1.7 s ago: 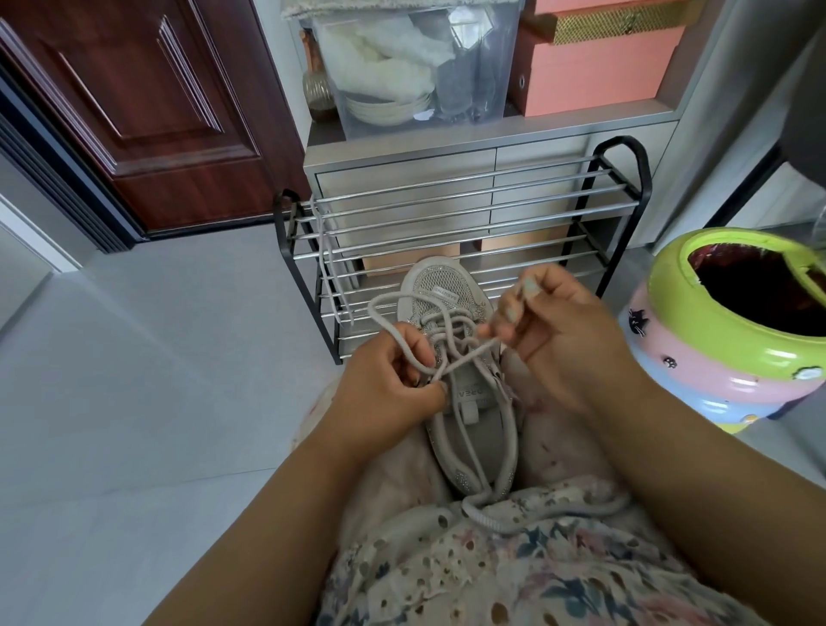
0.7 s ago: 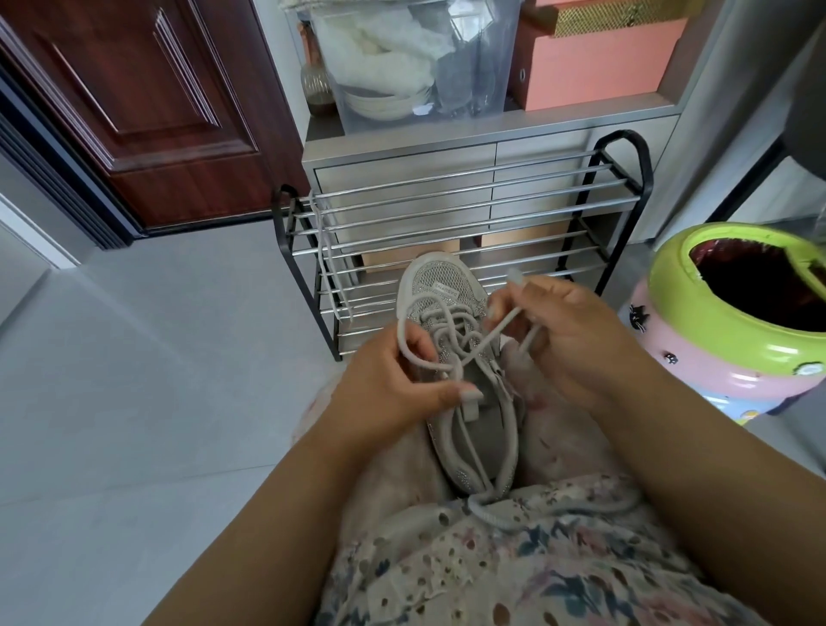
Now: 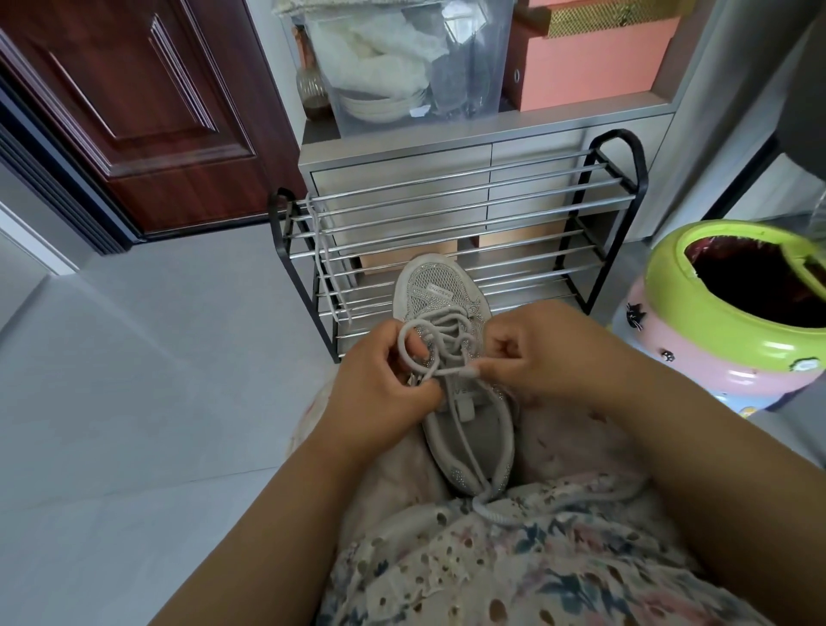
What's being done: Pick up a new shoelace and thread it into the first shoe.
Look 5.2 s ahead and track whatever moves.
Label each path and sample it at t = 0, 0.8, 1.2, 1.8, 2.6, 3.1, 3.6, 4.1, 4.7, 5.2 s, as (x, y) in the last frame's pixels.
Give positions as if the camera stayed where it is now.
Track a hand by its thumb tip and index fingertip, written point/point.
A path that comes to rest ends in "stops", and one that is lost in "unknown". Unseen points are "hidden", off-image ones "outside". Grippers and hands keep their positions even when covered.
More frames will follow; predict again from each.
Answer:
beige shoelace: (447, 364) (440, 377) (438, 375) (438, 373) (486, 349) (472, 343) (487, 328) (480, 336) (473, 352) (472, 353)
left hand: (435, 386)/(420, 364) (423, 389)/(439, 348) (422, 391)/(435, 345) (429, 393)/(437, 347) (502, 340)/(493, 363) (427, 250)/(461, 259) (493, 316)/(488, 349) (480, 324)/(477, 351) (478, 379)/(501, 386) (464, 363)/(488, 381)
right hand: (458, 366)/(506, 363) (467, 400)/(479, 420) (437, 376)/(444, 365) (428, 384)/(439, 377) (495, 277)/(469, 288) (460, 368)/(459, 377) (507, 281)/(483, 291) (485, 310)/(492, 314) (476, 354)/(485, 340) (471, 361)/(483, 354)

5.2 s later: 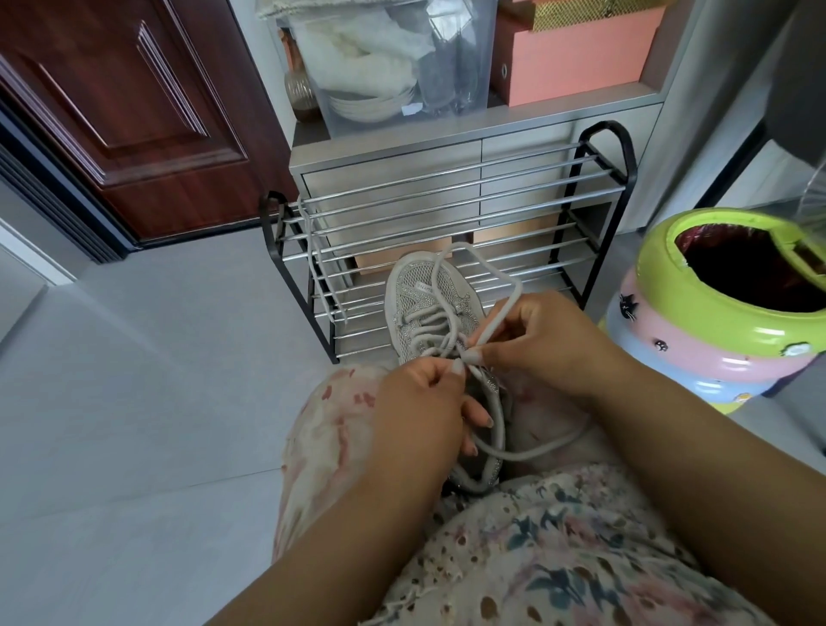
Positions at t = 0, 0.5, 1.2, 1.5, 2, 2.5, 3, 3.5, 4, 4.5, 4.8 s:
left hand: (453, 358)/(476, 376) (462, 355)/(479, 377) (469, 380)/(456, 409) (481, 350)/(464, 387) (469, 358)/(470, 381) (450, 373)/(417, 413) (476, 368)/(476, 396) (454, 380)/(456, 401) (484, 369)/(460, 406) (482, 374)/(464, 401) (466, 367)/(470, 391)
right hand: (459, 356)/(471, 349) (476, 390)/(468, 352) (495, 380)/(470, 339) (492, 378)/(471, 337) (476, 387)/(454, 339) (485, 383)/(464, 322) (488, 384)/(457, 322) (483, 335)/(493, 332) (477, 315)/(483, 345) (469, 319)/(479, 343) (463, 331)/(472, 344)

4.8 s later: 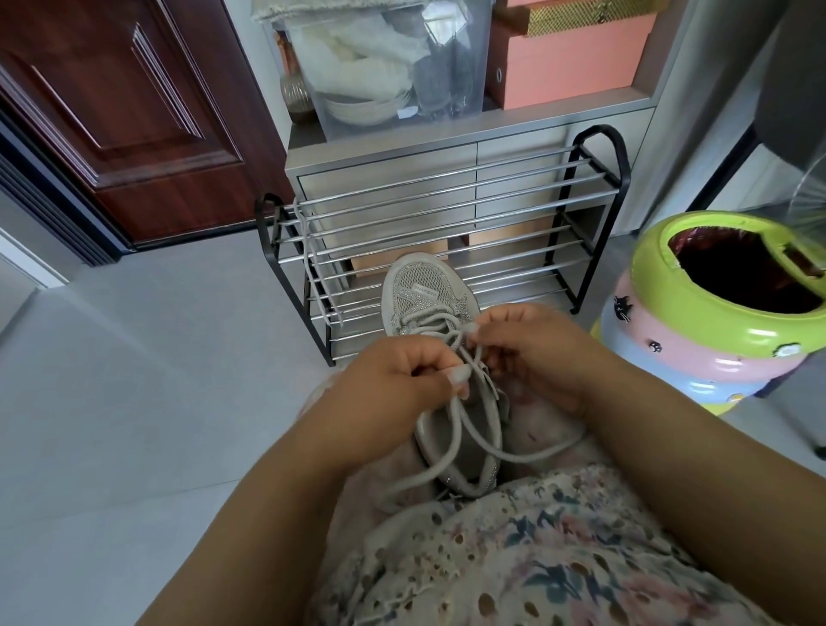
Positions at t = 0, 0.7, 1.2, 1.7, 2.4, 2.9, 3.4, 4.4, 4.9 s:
beige shoelace: (460, 363) (459, 363) (448, 363) (446, 362) stops
left hand: (463, 369)/(467, 392) (463, 362)/(459, 395) (431, 338)/(414, 373) (407, 367)/(392, 353) (420, 363)/(409, 332) (407, 363)/(403, 342) (416, 320)/(420, 316) (405, 314)/(409, 342) (394, 318)/(400, 340)
right hand: (460, 333)/(468, 346) (458, 333)/(474, 351) (447, 350)/(465, 335) (485, 362)/(468, 318) (415, 328)/(424, 330) (433, 308)/(439, 319) (436, 323)/(448, 328) (443, 307)/(466, 316) (451, 312)/(461, 316)

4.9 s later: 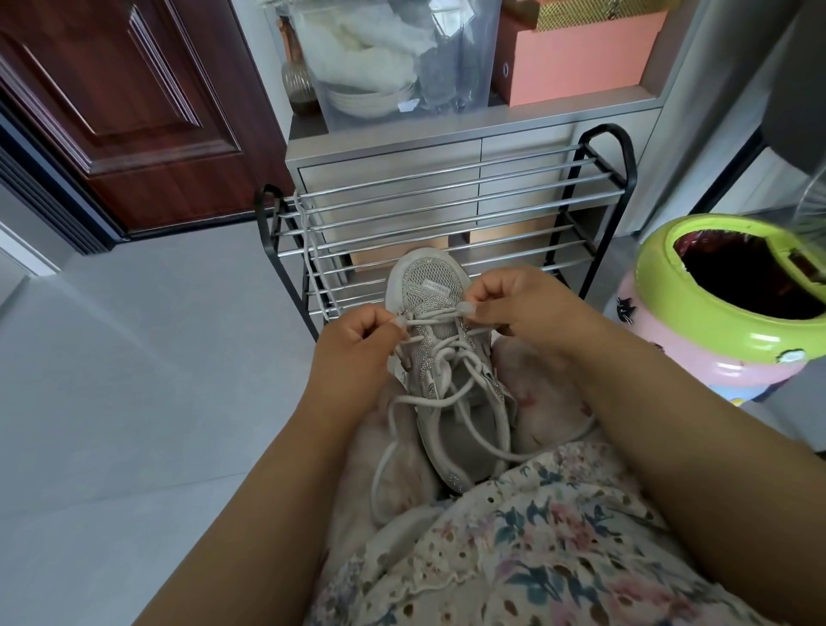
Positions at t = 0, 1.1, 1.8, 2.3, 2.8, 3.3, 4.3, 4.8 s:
left hand: (399, 316)/(406, 339) (460, 362)/(436, 355) (414, 381)/(411, 358) (419, 361)/(427, 347) (442, 322)/(439, 342) (443, 320)/(441, 344) (460, 371)/(430, 346) (427, 360)/(432, 355)
right hand: (458, 311)/(469, 315) (437, 305)/(464, 335) (459, 331)/(478, 333) (467, 341)/(466, 346) (470, 342)/(469, 347) (469, 335)/(475, 343) (456, 323)/(474, 331) (449, 358)/(452, 347)

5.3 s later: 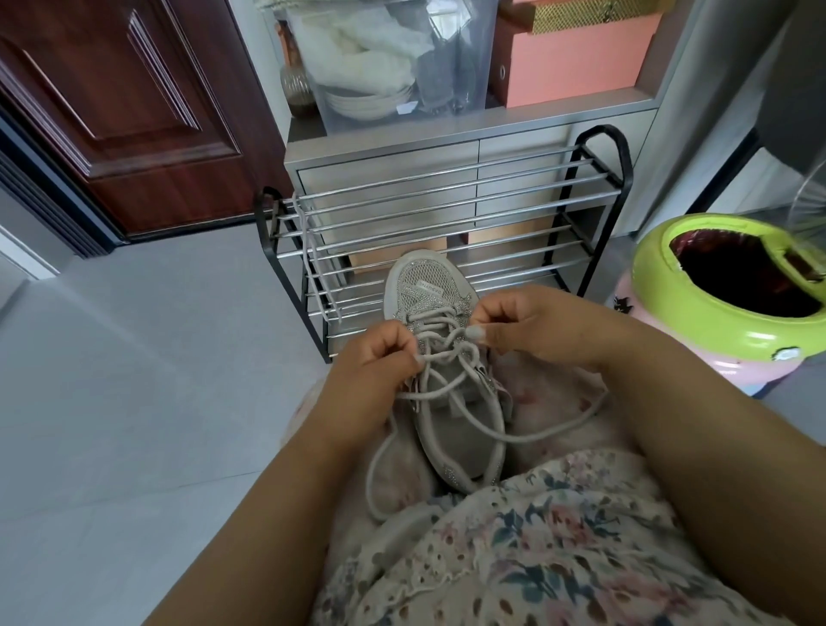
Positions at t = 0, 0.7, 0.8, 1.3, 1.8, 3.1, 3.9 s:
left hand: (424, 358)/(420, 366) (408, 338)/(423, 353) (423, 338)/(433, 359) (401, 335)/(401, 353) (413, 334)/(403, 363) (425, 365)/(402, 314) (421, 368)/(409, 345)
right hand: (460, 336)/(474, 345) (467, 338)/(490, 340) (456, 344)/(471, 339) (484, 326)/(496, 328) (473, 337)/(487, 335) (436, 363)/(440, 355) (432, 391)/(441, 367)

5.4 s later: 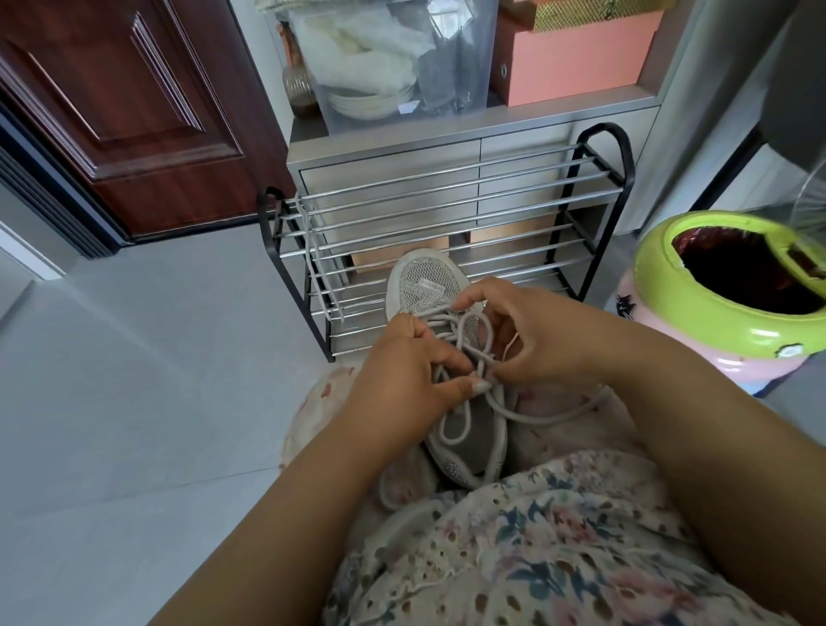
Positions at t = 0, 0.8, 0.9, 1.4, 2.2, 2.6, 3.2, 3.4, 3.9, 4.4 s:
beige shoelace: (466, 364) (467, 375) (476, 367) (475, 369) (464, 390) (474, 404) (470, 406) (485, 418) (494, 420) (467, 363)
left hand: (490, 383)/(478, 361) (465, 387)/(451, 422) (487, 367)/(458, 408) (485, 378)/(478, 388) (459, 420)/(416, 430) (486, 460)/(468, 493) (457, 392)/(456, 431) (508, 422)/(496, 463) (543, 482)/(513, 498) (453, 415)/(467, 431)
right hand: (479, 376)/(447, 304) (492, 372)/(454, 309) (494, 371)/(457, 310) (493, 373)/(462, 314) (497, 370)/(467, 371) (495, 381)/(471, 372) (498, 385)/(477, 384) (494, 389)/(479, 386) (467, 404)/(455, 422) (510, 344)/(510, 342)

